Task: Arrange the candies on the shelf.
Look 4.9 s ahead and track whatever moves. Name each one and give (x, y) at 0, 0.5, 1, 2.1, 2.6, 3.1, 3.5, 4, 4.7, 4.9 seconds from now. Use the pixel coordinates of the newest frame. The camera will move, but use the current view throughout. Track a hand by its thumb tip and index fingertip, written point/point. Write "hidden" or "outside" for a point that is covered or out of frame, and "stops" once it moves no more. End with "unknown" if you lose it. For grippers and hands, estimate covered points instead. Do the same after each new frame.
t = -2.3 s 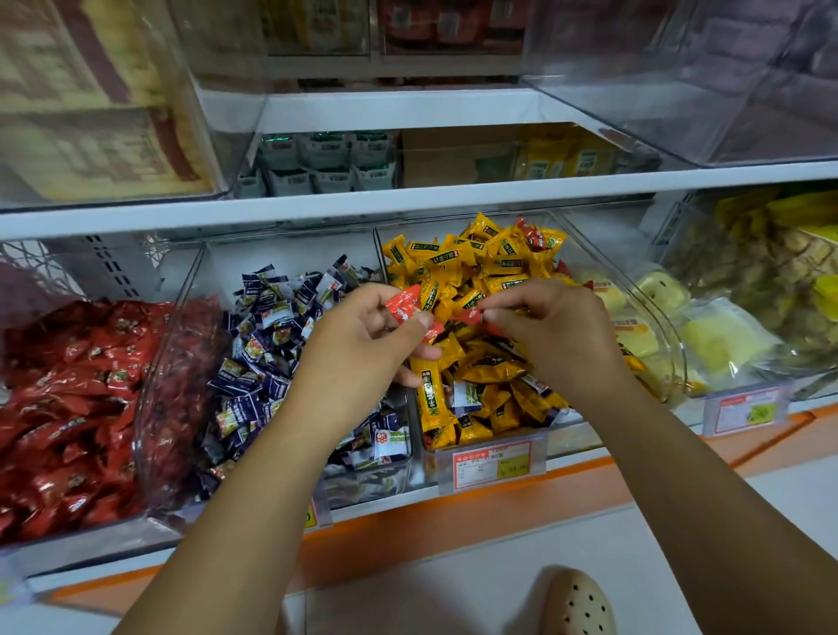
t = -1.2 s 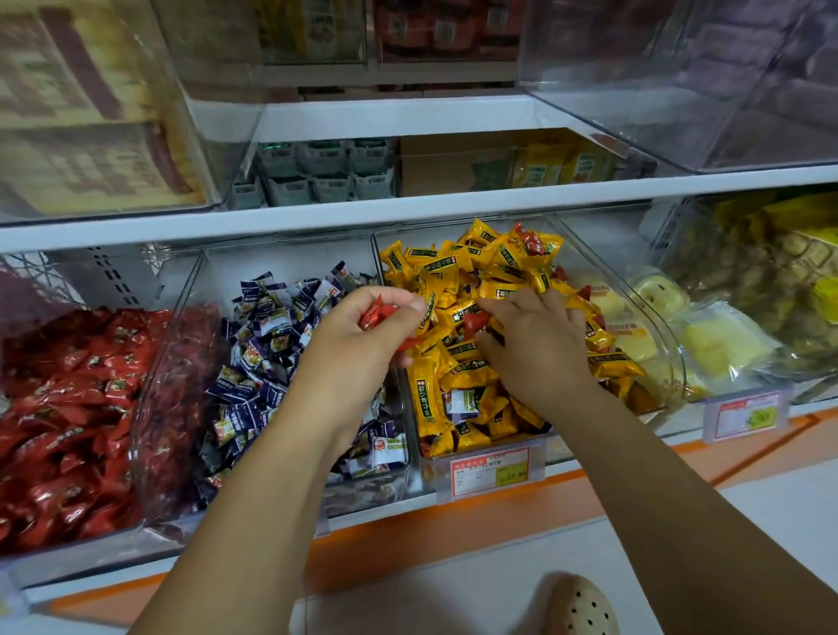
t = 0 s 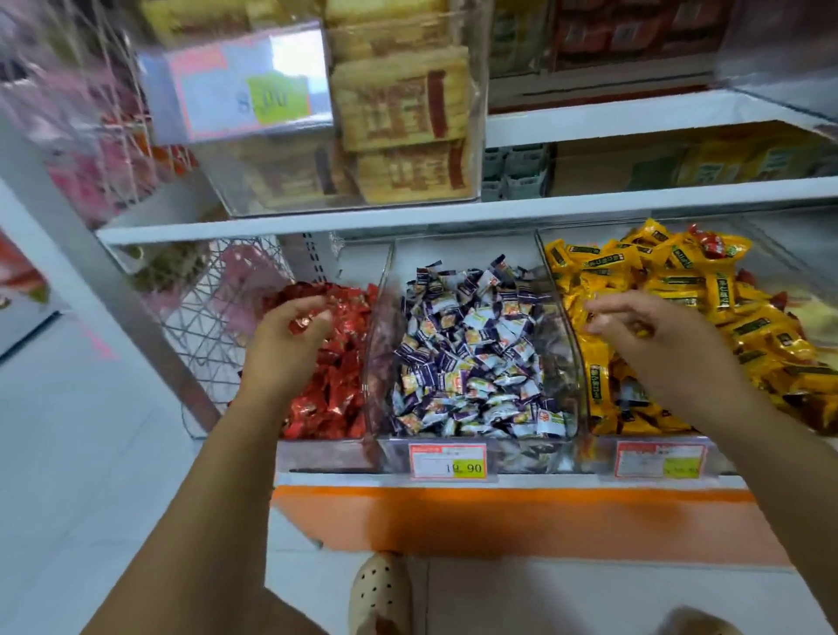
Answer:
blue and white wrapped candy: (634, 390) (630, 389) (656, 373) hidden hidden hidden hidden hidden hidden hidden
blue and white wrapped candy: hidden hidden hidden hidden hidden hidden (793, 418) (753, 403) (706, 385) (708, 377)
left hand: (331, 309)/(335, 301) (548, 343)/(558, 313) (607, 366)/(616, 324) (478, 310)/(484, 288) (591, 378)/(593, 329) (588, 372)/(589, 325) (584, 378)/(587, 325) (522, 335)/(530, 309) (608, 357)/(605, 319) (642, 374)/(646, 337)
right hand: (596, 316)/(578, 305) (626, 410)/(608, 371) (643, 373)/(612, 362) (590, 297)/(569, 294) (586, 387)/(625, 398) (606, 354)/(622, 343) (594, 401)/(571, 390) (598, 296)/(601, 271) (697, 399)/(711, 398) (692, 392)/(703, 382)

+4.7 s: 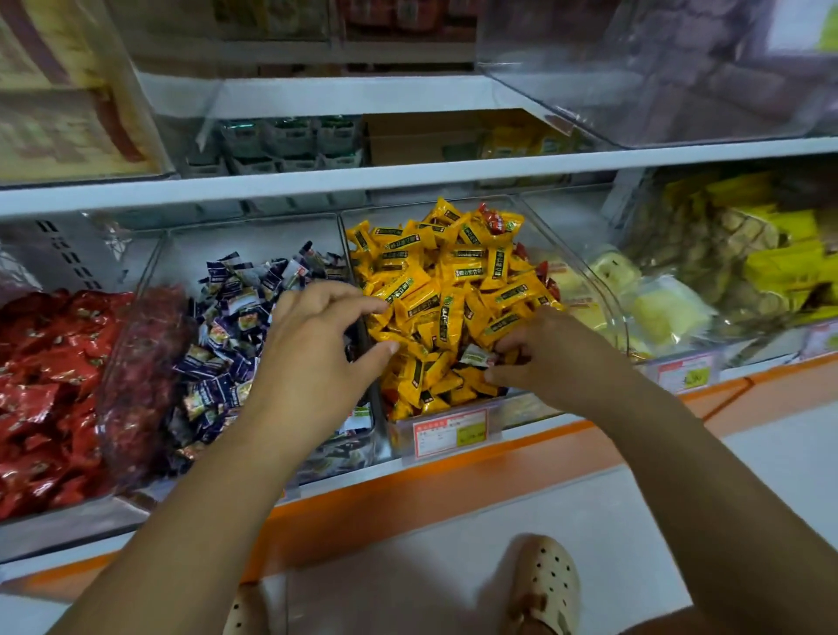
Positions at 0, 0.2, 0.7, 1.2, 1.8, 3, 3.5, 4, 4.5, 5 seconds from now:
blue and white wrapped candy: (477, 356) (472, 350) (449, 339) (456, 338) (399, 326) hidden hidden hidden hidden hidden
bunch of red wrapped candies: hidden hidden hidden hidden hidden (544, 291) (519, 296) (521, 287) (548, 251) (435, 288)
blue and white wrapped candy: hidden hidden hidden hidden hidden hidden (501, 284) (490, 278) (456, 284) (411, 291)
left hand: (393, 342)/(390, 304) (427, 354)/(429, 317) (458, 347)/(459, 324) (462, 342)/(463, 321) (408, 331)/(412, 311) (431, 329)/(414, 266) (421, 332)/(405, 281) (416, 342)/(403, 279) (424, 326)/(410, 268) (405, 305)/(408, 273)
right hand: (481, 368)/(495, 363) (475, 362)/(484, 351) (552, 358)/(540, 360) (520, 373)/(516, 379) (506, 386)/(501, 378) (447, 260)/(436, 248) (494, 301)/(507, 268) (490, 288)/(489, 274) (514, 239)/(504, 236) (424, 254)/(415, 243)

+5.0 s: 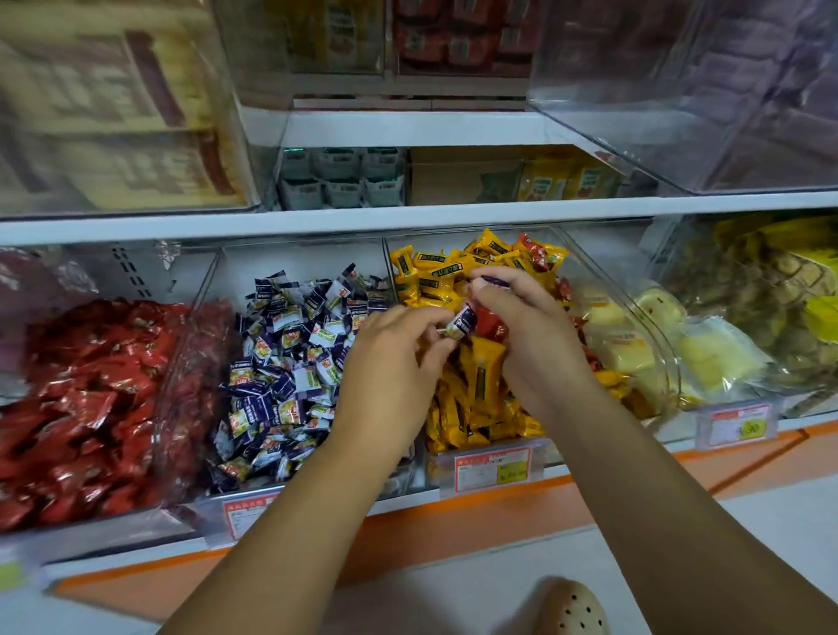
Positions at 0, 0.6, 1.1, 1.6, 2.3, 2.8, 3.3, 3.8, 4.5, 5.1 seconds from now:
bunch of red wrapped candies: (488, 322) (482, 308) (358, 349) (317, 338) (122, 307) hidden hidden hidden hidden hidden
blue and white wrapped candy: (460, 322) (422, 304) (322, 311) hidden hidden hidden hidden hidden hidden hidden
blue and white wrapped candy: hidden hidden hidden hidden hidden hidden (568, 331) (564, 345) (572, 327) (337, 326)
red wrapped candy: hidden hidden hidden hidden hidden hidden hidden hidden (589, 327) (417, 314)
left hand: (453, 336)/(457, 304) (399, 310)/(407, 300) (320, 318)/(330, 300) (241, 311)/(281, 310) (179, 285)/(192, 282) (296, 340)/(285, 282) (491, 397)/(473, 318) (498, 403)/(492, 322) (496, 391)/(486, 315) (346, 340)/(329, 293)
right hand: (474, 287)/(466, 275) (491, 257)/(463, 273) (352, 302)/(336, 302) (338, 280)/(300, 296) (410, 291)/(377, 287) (474, 392)/(461, 358) (486, 388)/(470, 344) (558, 358)/(555, 341) (571, 327)/(554, 314) (393, 320)/(388, 276)

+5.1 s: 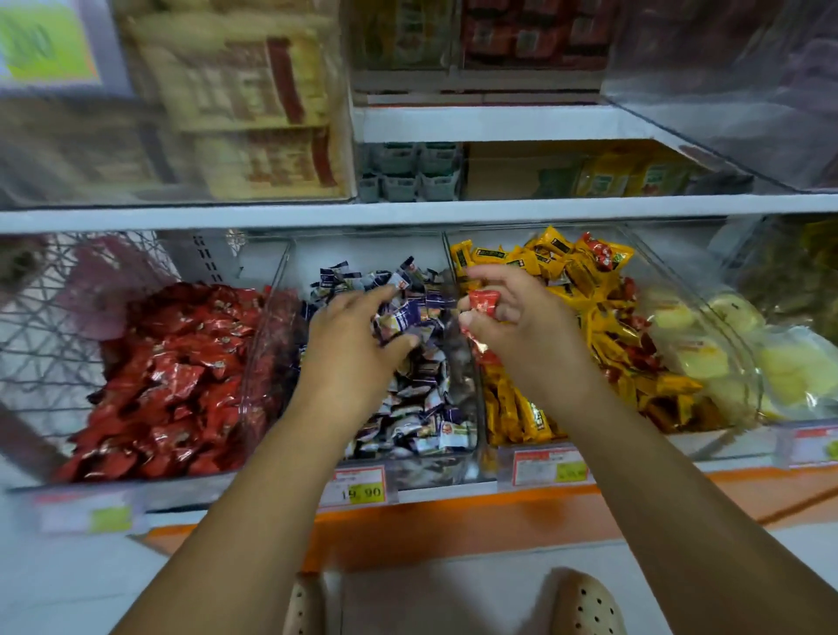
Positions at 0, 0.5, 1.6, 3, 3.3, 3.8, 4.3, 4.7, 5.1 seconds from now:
red wrapped candy: (483, 308) (419, 322) hidden hidden hidden hidden hidden hidden hidden
bunch of red wrapped candies: (638, 327) (638, 327) hidden (645, 314) (589, 308) (482, 318) (461, 307) (430, 309) (347, 310)
left hand: (411, 330)/(395, 284) (425, 338)/(433, 302) (480, 345)/(471, 289) (548, 368)/(534, 304) (564, 354)/(529, 298) (501, 329)/(500, 275) (474, 311)/(473, 285) (442, 319)/(445, 288) (364, 313)/(365, 285)
right hand: (459, 313)/(457, 269) (414, 300)/(405, 286) (617, 313)/(608, 292) (653, 304)/(649, 283) (586, 307)/(588, 281) (516, 305)/(493, 296) (575, 289)/(561, 270) (557, 274)/(543, 256) (526, 285)/(528, 262)

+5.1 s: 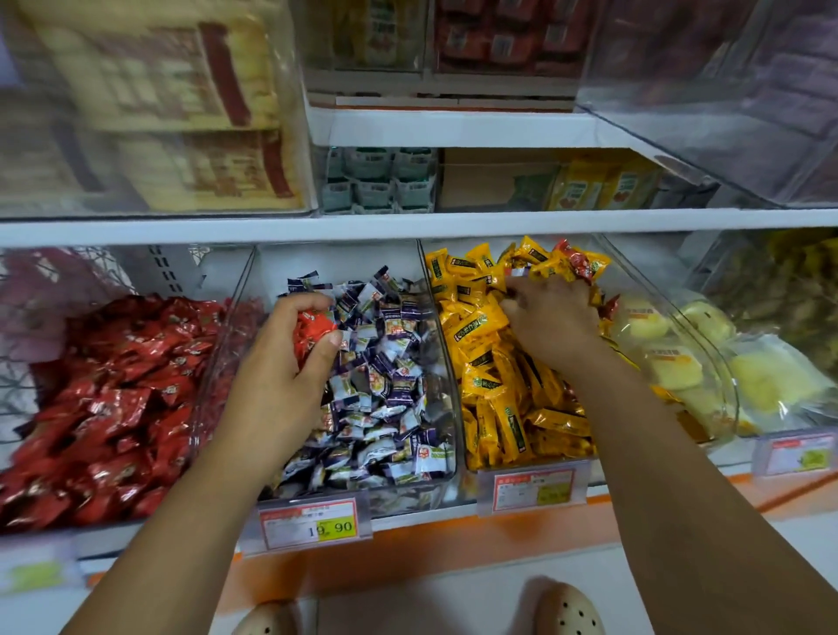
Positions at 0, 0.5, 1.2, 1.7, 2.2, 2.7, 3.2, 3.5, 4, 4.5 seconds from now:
bunch of red wrapped candies: (312, 333) (332, 339) (359, 337) (348, 345) (325, 337) (217, 336) hidden hidden hidden hidden
blue and white wrapped candy: hidden (520, 309) hidden hidden (508, 280) (360, 289) hidden hidden hidden hidden
left hand: (333, 331)/(334, 300) (353, 339)/(352, 306) (380, 338)/(378, 305) (369, 345)/(368, 311) (346, 338)/(346, 303) (241, 337)/(234, 296) (231, 332)/(191, 276) (459, 375)/(445, 299) (485, 364)/(465, 290) (484, 366)/(464, 292)
right hand: (505, 296)/(507, 272) (515, 322)/(507, 298) (518, 299)/(516, 288) (507, 311)/(513, 310) (503, 281)/(501, 294) (382, 304)/(365, 287) (511, 306)/(483, 293) (571, 299)/(550, 279) (505, 284)/(493, 262) (511, 288)/(501, 277)

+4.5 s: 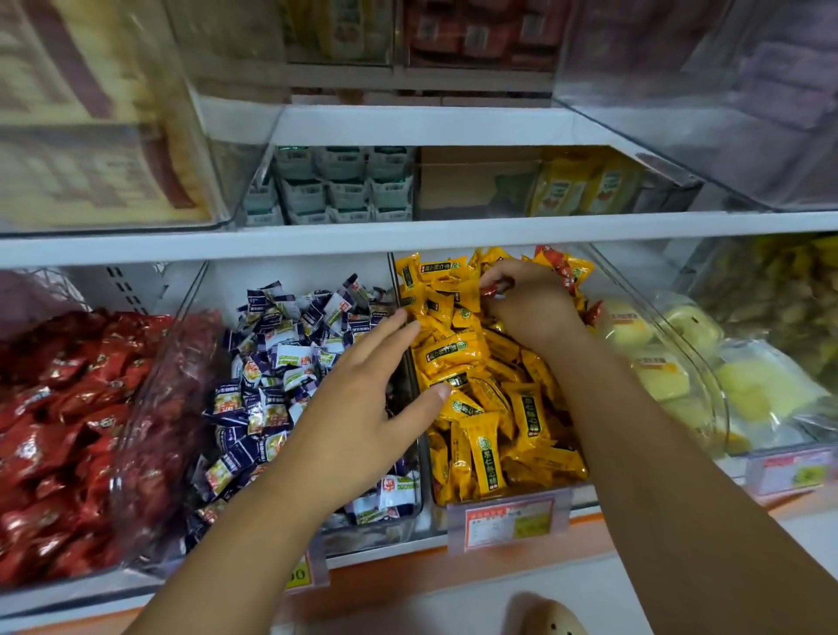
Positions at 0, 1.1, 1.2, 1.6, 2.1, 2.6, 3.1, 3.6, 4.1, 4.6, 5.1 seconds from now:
red wrapped candy: (496, 289) (228, 339) (160, 331) hidden hidden hidden hidden hidden hidden hidden hidden
bunch of red wrapped candies: (557, 264) (557, 264) (557, 264) (557, 264) (556, 264) (549, 268) (558, 289) (588, 273) (513, 326) (423, 343) (421, 343)
left hand: (451, 391)/(431, 306) (202, 342)/(214, 333) (132, 331)/(143, 324) (227, 347)/(207, 314) (449, 364)/(444, 299) (448, 367)/(441, 307) (451, 367)/(451, 310) (461, 367)/(454, 309) (522, 343)/(518, 281) (435, 344)/(452, 322) (437, 346)/(453, 318)
right hand: (488, 296)/(477, 284) (335, 338)/(326, 298) (343, 323)/(329, 292) (512, 300)/(485, 275) (558, 278)/(555, 271) (558, 277)/(544, 269) (566, 297)/(539, 273) (580, 279)/(569, 244) (522, 335)/(508, 283) (596, 303)/(576, 255) (609, 327)/(596, 283)

